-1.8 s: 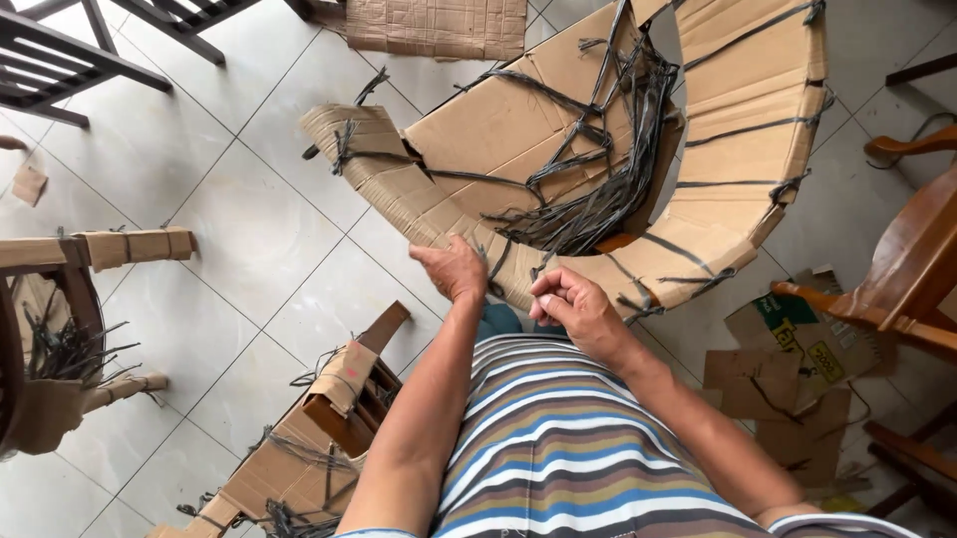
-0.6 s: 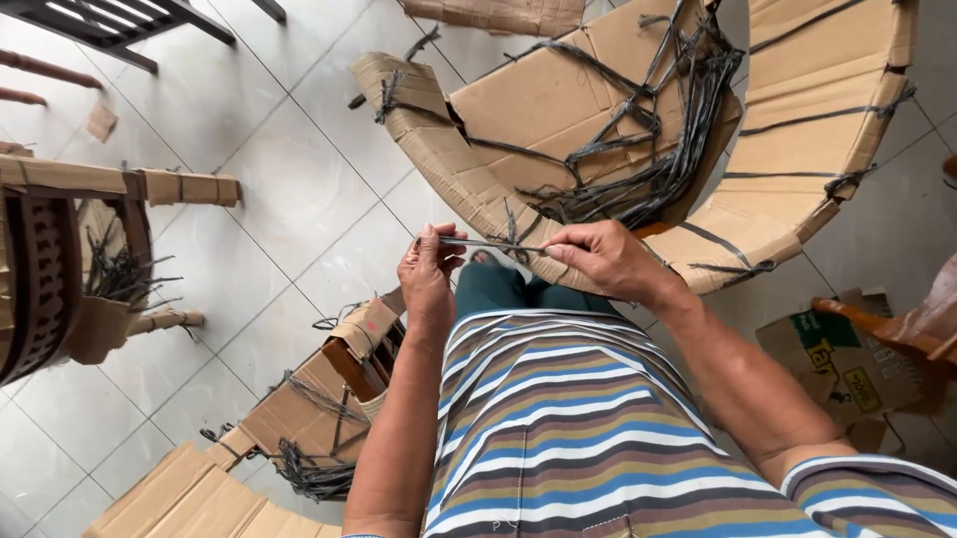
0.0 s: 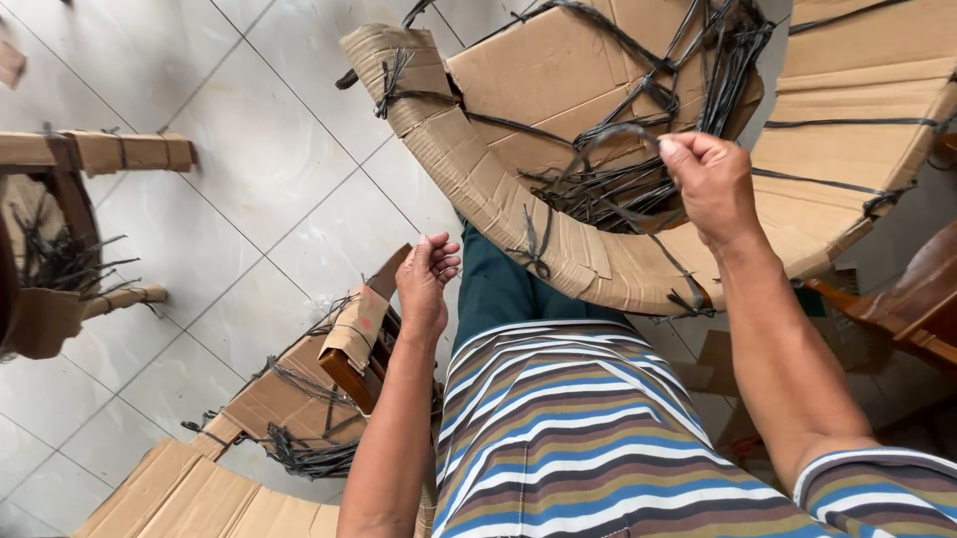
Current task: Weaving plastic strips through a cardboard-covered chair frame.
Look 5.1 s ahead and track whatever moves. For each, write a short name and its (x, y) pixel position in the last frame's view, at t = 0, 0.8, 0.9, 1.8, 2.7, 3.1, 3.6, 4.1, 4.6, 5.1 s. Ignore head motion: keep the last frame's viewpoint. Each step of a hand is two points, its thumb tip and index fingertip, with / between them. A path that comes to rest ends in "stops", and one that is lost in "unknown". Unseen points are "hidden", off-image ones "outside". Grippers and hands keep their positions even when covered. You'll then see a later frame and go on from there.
black plastic strip: (621, 133) hidden hidden (505, 182) (468, 194) (459, 201) (469, 183) (482, 180) (455, 197) (451, 204)
left hand: (424, 235)/(447, 234) (478, 197)/(481, 200) (479, 200)/(482, 205) (399, 239)/(413, 259) (480, 208)/(481, 200) (464, 201)/(469, 195) (462, 186)/(466, 184) (464, 189)/(467, 193) (442, 178)/(452, 195) (437, 178)/(445, 185)
right hand: (652, 151)/(645, 150) (514, 159)/(510, 166) (511, 156)/(509, 165) (552, 165)/(554, 186) (471, 197)/(471, 195) (460, 185)/(465, 199) (478, 164)/(485, 180) (515, 166)/(505, 141) (460, 206)/(458, 190) (458, 207)/(463, 207)

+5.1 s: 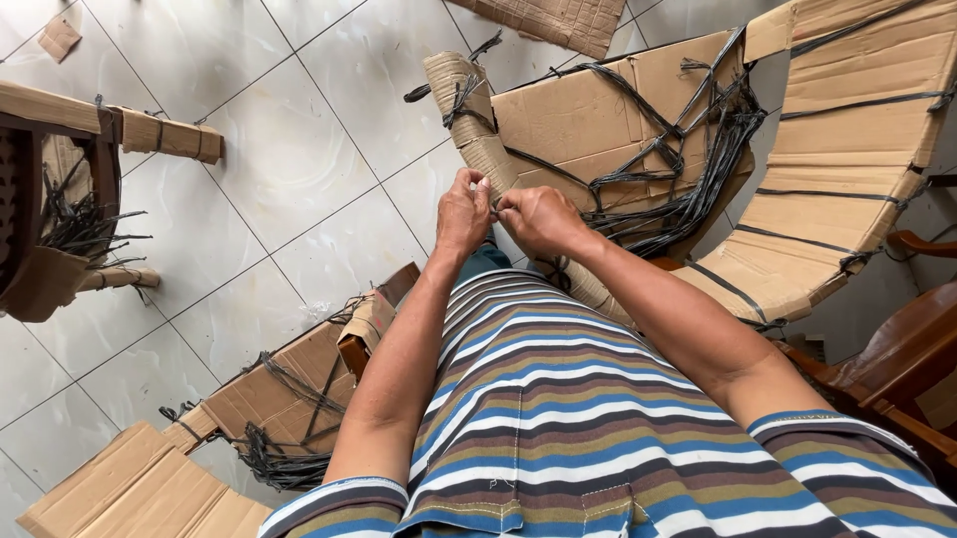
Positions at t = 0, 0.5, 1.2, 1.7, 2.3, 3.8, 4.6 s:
black plastic strip: (495, 206) (503, 221) (504, 222) (504, 217) (503, 221) (528, 199) (511, 191)
left hand: (487, 181)/(492, 190) (515, 229)/(507, 225) (508, 229)/(508, 238) (514, 215)/(512, 215) (504, 213)/(508, 233) (522, 207)/(520, 196) (519, 205)/(524, 204)
right hand: (502, 209)/(505, 211) (510, 218)/(506, 222) (511, 215)/(509, 223) (509, 216)/(506, 222) (506, 215)/(504, 222) (551, 197)/(553, 206) (507, 185)/(498, 178)

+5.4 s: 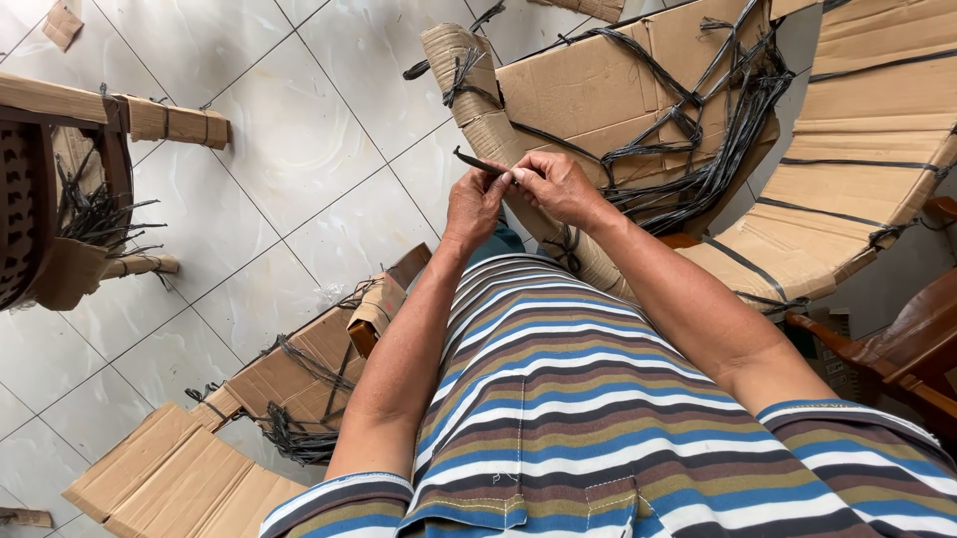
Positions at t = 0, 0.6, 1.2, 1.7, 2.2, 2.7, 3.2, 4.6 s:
black plastic strip: (486, 166) (507, 151) (497, 169) (496, 176) (488, 173) (489, 173) (489, 173) (516, 189)
left hand: (510, 174)/(514, 174) (501, 178)/(494, 160) (508, 187)/(495, 160) (504, 192)/(496, 161) (502, 192)/(505, 187) (512, 192)/(510, 187) (513, 191)/(506, 191) (503, 206)/(503, 196)
right hand: (516, 175)/(510, 178) (510, 176)/(509, 174) (514, 171)/(506, 170) (510, 183)/(508, 181) (514, 184)/(510, 192) (512, 183)/(511, 188) (511, 184)/(510, 188) (529, 167)/(537, 177)

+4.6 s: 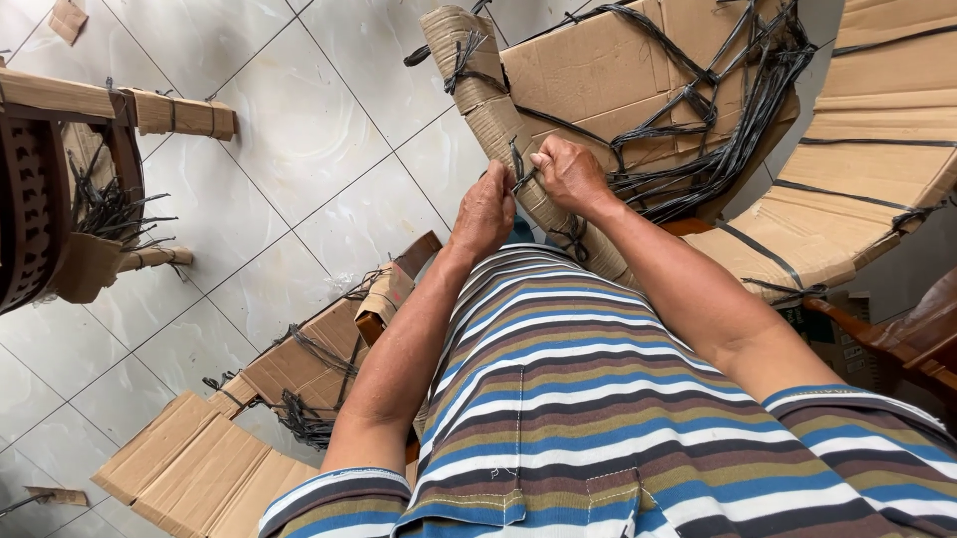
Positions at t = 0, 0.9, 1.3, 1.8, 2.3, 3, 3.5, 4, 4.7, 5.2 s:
black plastic strip: hidden hidden hidden hidden hidden hidden (641, 153) (690, 159) (612, 238) (676, 270)
left hand: (509, 196)/(509, 186) (516, 133)/(466, 128) (506, 134)/(463, 133) (504, 133)/(460, 132) (508, 123)/(467, 127) (506, 124)/(462, 129) (509, 127)/(466, 128) (510, 130)/(470, 129) (622, 259)/(636, 236) (527, 267)/(525, 271)
right hand: (535, 155)/(544, 165) (651, 228)/(647, 234) (651, 215)/(647, 218) (653, 183)/(649, 180) (638, 174)/(639, 171) (635, 182)/(639, 173) (661, 157)/(663, 159) (727, 165)/(723, 152) (627, 268)/(632, 261) (911, 275)/(907, 283)

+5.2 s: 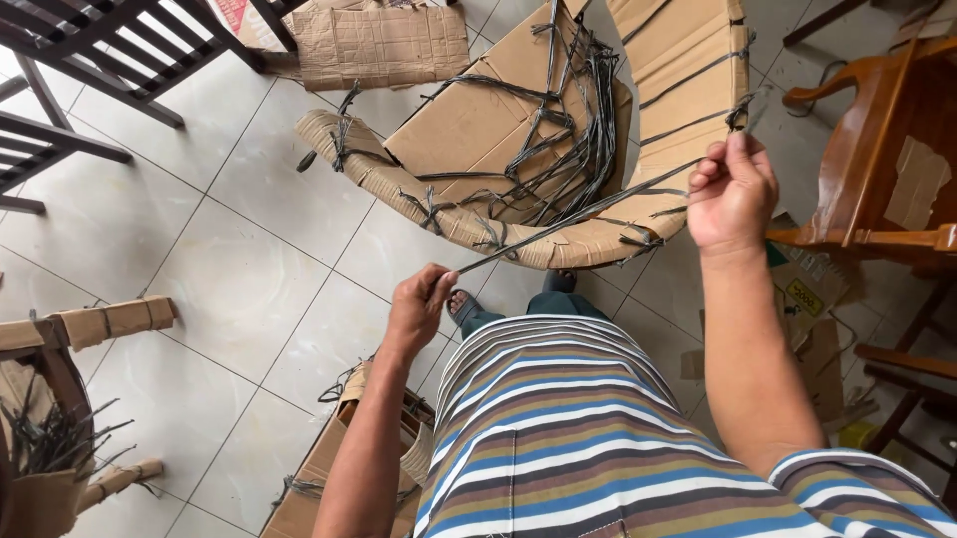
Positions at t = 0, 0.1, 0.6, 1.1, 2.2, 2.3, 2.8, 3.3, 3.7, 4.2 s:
black plastic strip: (576, 217) (582, 216) (662, 149) (723, 138) (648, 143) (639, 141) (631, 137) (552, 291) (571, 304) (586, 243)
left hand: (461, 276)/(462, 282) (449, 279)/(449, 285) (508, 251)/(506, 260) (611, 252)/(609, 255) (536, 268)/(538, 272) (538, 258)/(540, 262) (534, 285)/(537, 287) (561, 361)/(569, 359) (579, 370)/(588, 369) (595, 264)/(601, 268)
right hand: (734, 134)/(736, 141) (758, 125)/(759, 130) (815, 78)/(824, 65) (659, 217)/(654, 231) (542, 216)/(543, 223) (541, 215)/(541, 223) (542, 218)/(548, 221) (579, 195)/(583, 196) (600, 185)/(603, 190) (592, 234)/(592, 230)

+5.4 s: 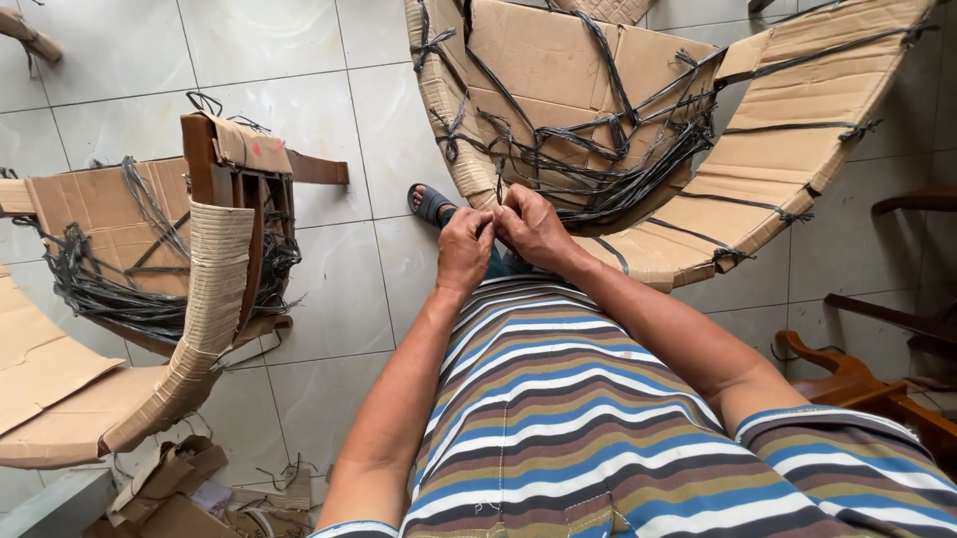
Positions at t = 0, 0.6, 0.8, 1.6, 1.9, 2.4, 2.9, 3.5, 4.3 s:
black plastic strip: (499, 191) (514, 199) (507, 203) (496, 207) (494, 207) (501, 219) (505, 219) (505, 224) (514, 220)
left hand: (494, 222)/(497, 209) (506, 210)/(509, 208) (512, 212)/(517, 207) (490, 187)/(494, 203) (493, 190)/(495, 204) (498, 222)/(497, 217) (505, 226)/(501, 226) (502, 236)/(501, 234) (492, 247)/(497, 248)
right hand: (501, 203)/(506, 215) (512, 220)/(525, 222) (505, 212)/(519, 215) (506, 208)/(501, 196) (498, 212)/(501, 212) (508, 219)/(510, 227) (507, 215)/(508, 222) (505, 216)/(506, 221) (527, 210)/(535, 215)

